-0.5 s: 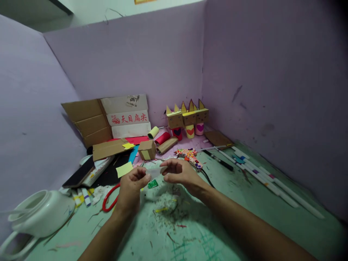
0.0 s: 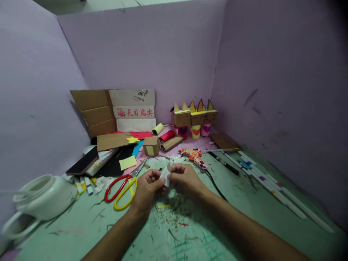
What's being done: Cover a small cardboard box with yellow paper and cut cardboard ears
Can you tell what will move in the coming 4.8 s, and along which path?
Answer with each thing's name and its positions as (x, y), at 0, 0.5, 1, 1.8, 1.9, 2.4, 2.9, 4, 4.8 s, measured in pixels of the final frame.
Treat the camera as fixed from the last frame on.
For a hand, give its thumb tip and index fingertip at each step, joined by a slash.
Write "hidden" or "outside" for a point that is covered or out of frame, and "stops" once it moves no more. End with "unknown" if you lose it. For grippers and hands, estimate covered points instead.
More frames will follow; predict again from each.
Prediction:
small cardboard triangle: (165, 175) (162, 185) (164, 177) (165, 176) (164, 176) (162, 175) stops
small cardboard triangle: (166, 175) (163, 185) (164, 177) (166, 176) (165, 176) (164, 175) (171, 175) (167, 173) (169, 172)
left hand: (167, 179)/(162, 178) (163, 188)/(167, 182) (165, 178)/(166, 180) (169, 180)/(165, 176) (169, 180)/(164, 176) (169, 182)/(168, 178) (160, 174)/(161, 175) (161, 183)/(164, 170) (163, 183)/(164, 171)
right hand: (168, 178)/(168, 175) (164, 181)/(165, 178) (165, 178)/(168, 175) (165, 175)/(165, 178) (165, 175)/(164, 177) (163, 177)/(166, 172) (167, 169)/(170, 171) (171, 184)/(164, 172) (168, 181)/(164, 170)

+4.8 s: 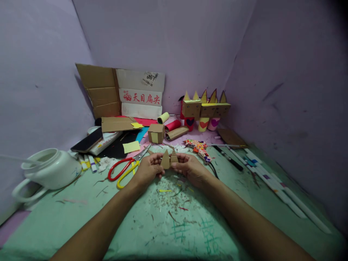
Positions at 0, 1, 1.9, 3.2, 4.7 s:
left hand: (167, 168)/(169, 158) (171, 168)/(168, 161) (169, 163)/(167, 164) (165, 161)/(160, 159) (166, 161)/(163, 161)
right hand: (172, 167)/(169, 157) (171, 166)/(169, 160) (168, 160)/(166, 161) (173, 166)/(173, 160) (174, 167)/(171, 162)

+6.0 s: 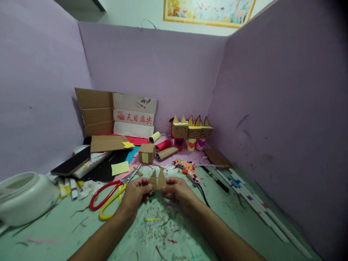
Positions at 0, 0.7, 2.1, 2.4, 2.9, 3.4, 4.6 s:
left hand: (155, 185)/(152, 184) (155, 185)/(152, 184) (155, 185)/(153, 185) (155, 185)/(152, 185) (154, 186)/(152, 185) (154, 186)/(151, 185) (116, 198)/(122, 185)
right hand: (163, 191)/(162, 185) (162, 191)/(161, 185) (162, 191)/(161, 186) (162, 191)/(161, 186) (161, 190)/(161, 187) (161, 189)/(162, 185) (165, 180)/(167, 179)

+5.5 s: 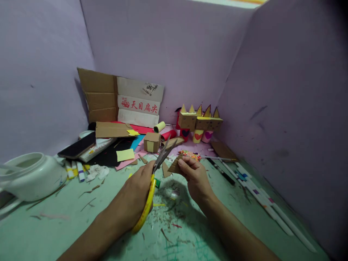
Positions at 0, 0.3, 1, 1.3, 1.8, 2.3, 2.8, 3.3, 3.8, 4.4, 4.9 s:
red and yellow handled scissors: (154, 173) (158, 180) (158, 182) (158, 182) (158, 183) (158, 183) (142, 168) (151, 171) (146, 168) (148, 175) (136, 172)
small cardboard triangle: (175, 166) (172, 169) (174, 168) (174, 168) (174, 169) (172, 171) (191, 159) (187, 163) (188, 159) (176, 164) (164, 170)
left hand: (153, 181)/(160, 165) (154, 187)/(164, 168) (151, 187)/(163, 173) (150, 188)/(161, 175) (150, 188)/(159, 178) (153, 190)/(160, 184) (140, 175)/(147, 159) (148, 177)/(158, 160) (141, 174)/(150, 158) (160, 183)/(158, 173) (155, 172)/(148, 163)
right hand: (178, 161)/(178, 161) (174, 166)/(174, 167) (173, 166)/(174, 170) (172, 167)/(173, 171) (173, 167)/(173, 169) (173, 167)/(174, 169) (189, 157)/(193, 160) (175, 162)/(176, 168) (180, 160)/(185, 166) (164, 193)/(153, 166) (163, 181)/(163, 164)

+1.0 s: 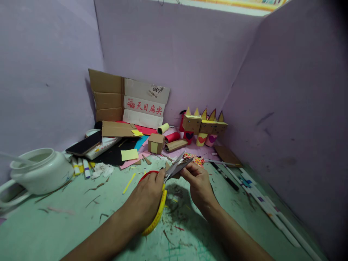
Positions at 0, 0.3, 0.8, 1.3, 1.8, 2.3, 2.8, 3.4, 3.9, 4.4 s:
red and yellow handled scissors: (163, 183) (162, 183) (162, 184) (162, 184) (147, 169) (156, 172) (152, 168) (154, 176) (144, 171) (150, 172)
small cardboard triangle: (179, 170) (179, 170) (178, 171) (176, 173) (196, 162) (191, 165) (193, 162) (181, 167) (169, 171) (179, 165)
left hand: (155, 188)/(167, 174) (154, 189)/(165, 177) (154, 188)/(163, 179) (157, 191)/(164, 186) (144, 175)/(152, 159) (152, 177)/(162, 162) (146, 174)/(155, 159) (165, 184)/(163, 174) (160, 172)/(154, 163) (158, 173)/(158, 167)
right hand: (178, 168)/(178, 172) (178, 168)/(178, 172) (178, 169)/(178, 171) (177, 169)/(178, 171) (195, 160)/(198, 163) (179, 164)/(180, 170) (185, 163)/(190, 169) (168, 195)/(158, 167) (168, 182)/(168, 165) (182, 164)/(186, 164)

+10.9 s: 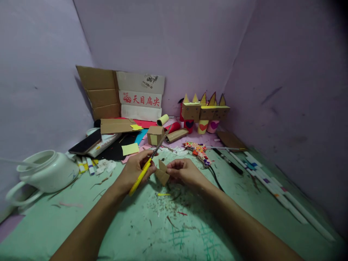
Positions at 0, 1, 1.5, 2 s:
red and yellow handled scissors: (149, 162) (149, 162) (155, 161) (156, 161)
left hand: (155, 168)/(158, 159) (163, 165)/(156, 155) (161, 167)/(159, 155) (165, 163)/(159, 156)

